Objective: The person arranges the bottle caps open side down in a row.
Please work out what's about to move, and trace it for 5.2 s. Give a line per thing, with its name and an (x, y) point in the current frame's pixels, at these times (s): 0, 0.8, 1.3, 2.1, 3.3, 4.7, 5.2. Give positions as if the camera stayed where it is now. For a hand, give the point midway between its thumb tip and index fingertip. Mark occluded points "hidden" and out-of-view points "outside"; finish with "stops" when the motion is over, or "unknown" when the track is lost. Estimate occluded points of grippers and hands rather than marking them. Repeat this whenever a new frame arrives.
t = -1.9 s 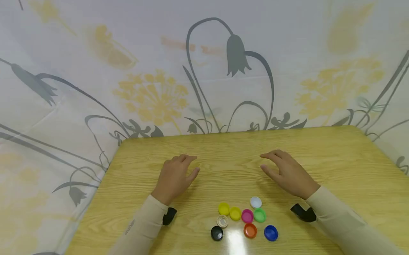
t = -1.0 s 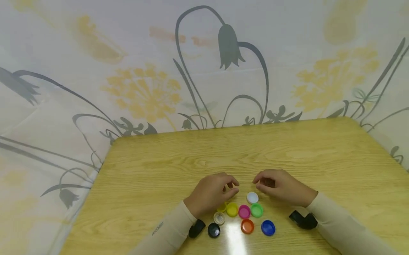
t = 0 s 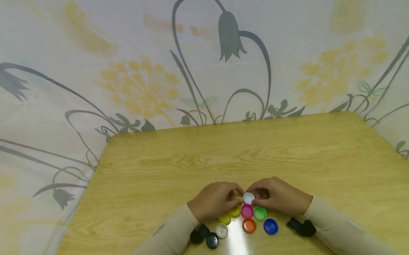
white bottle cap with blue top: (249, 198) (249, 200) (248, 200) (244, 189) (239, 194) (230, 188) (197, 184)
left hand: (245, 198) (244, 199) (244, 199) (241, 192) (236, 196) (232, 189) (201, 184)
right hand: (250, 199) (248, 202) (248, 202) (243, 191) (240, 194) (232, 188) (201, 185)

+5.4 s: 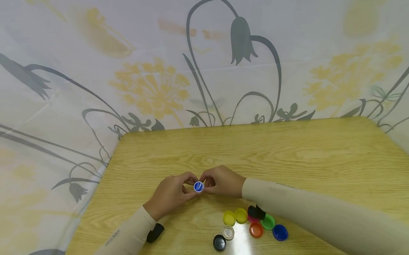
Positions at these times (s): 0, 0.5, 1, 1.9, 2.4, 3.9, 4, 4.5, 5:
pink bottle cap: (252, 218) (252, 218) (252, 218) (252, 218) (252, 218) (254, 214) (254, 214) (254, 214) (253, 201)
left hand: (202, 188) (196, 189) (197, 191) (209, 176) (247, 198) (251, 214) (252, 215) (253, 214) (254, 202)
right hand: (202, 188) (197, 190) (198, 191) (223, 181) (252, 195) (252, 215) (252, 216) (253, 214) (256, 198)

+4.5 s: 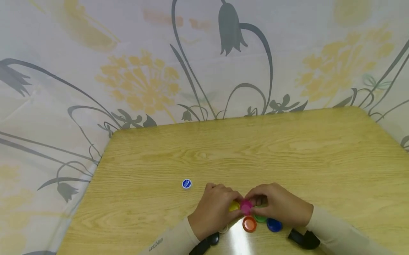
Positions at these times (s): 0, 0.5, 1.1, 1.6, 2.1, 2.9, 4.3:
pink bottle cap: (247, 207) (246, 195) (248, 194) (248, 194) (247, 192) (245, 188) (207, 175)
left hand: (247, 207) (247, 195) (251, 194) (253, 194) (251, 192) (248, 187) (210, 177)
right hand: (246, 207) (249, 191) (250, 189) (251, 190) (251, 189) (248, 188) (209, 177)

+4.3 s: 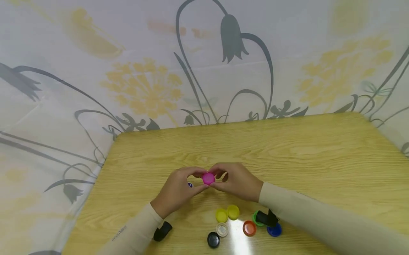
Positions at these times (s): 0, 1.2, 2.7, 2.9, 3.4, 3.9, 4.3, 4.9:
pink bottle cap: (208, 178) (199, 185) hidden (197, 186) stops
left hand: (211, 180) (201, 186) (228, 196) (229, 201) (232, 210) (231, 212) (231, 212) (232, 205)
right hand: (210, 180) (202, 186) (233, 197) (234, 201) (234, 209) (235, 212) (234, 211) (234, 206)

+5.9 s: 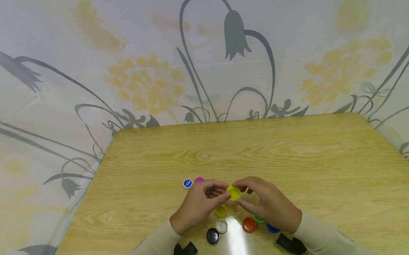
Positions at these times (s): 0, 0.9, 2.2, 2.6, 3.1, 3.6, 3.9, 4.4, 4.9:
yellow bottle cap: (233, 193) (233, 190) (211, 176) (212, 179) stops
left hand: (232, 191) (232, 191) (211, 178) (211, 180) (211, 181) (211, 179) (211, 179) (216, 195) (218, 204)
right hand: (236, 194) (234, 190) (213, 179) (213, 181) (214, 182) (217, 178) (223, 186) (224, 197) (225, 208)

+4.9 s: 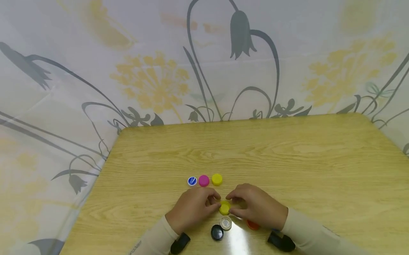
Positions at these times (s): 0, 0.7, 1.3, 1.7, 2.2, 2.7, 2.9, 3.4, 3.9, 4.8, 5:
yellow bottle cap: (225, 208) (225, 209) (227, 206) (227, 198) (227, 196) (228, 195) (227, 194) (228, 192) (227, 182) (228, 164) (228, 167)
left hand: (222, 202) (225, 205) (226, 202) (226, 197) (226, 195) (226, 195) (227, 194) (228, 192) (228, 182) (229, 164) (229, 167)
right hand: (229, 205) (228, 208) (229, 206) (229, 198) (229, 196) (229, 192) (230, 192) (229, 192) (228, 183) (230, 164) (230, 168)

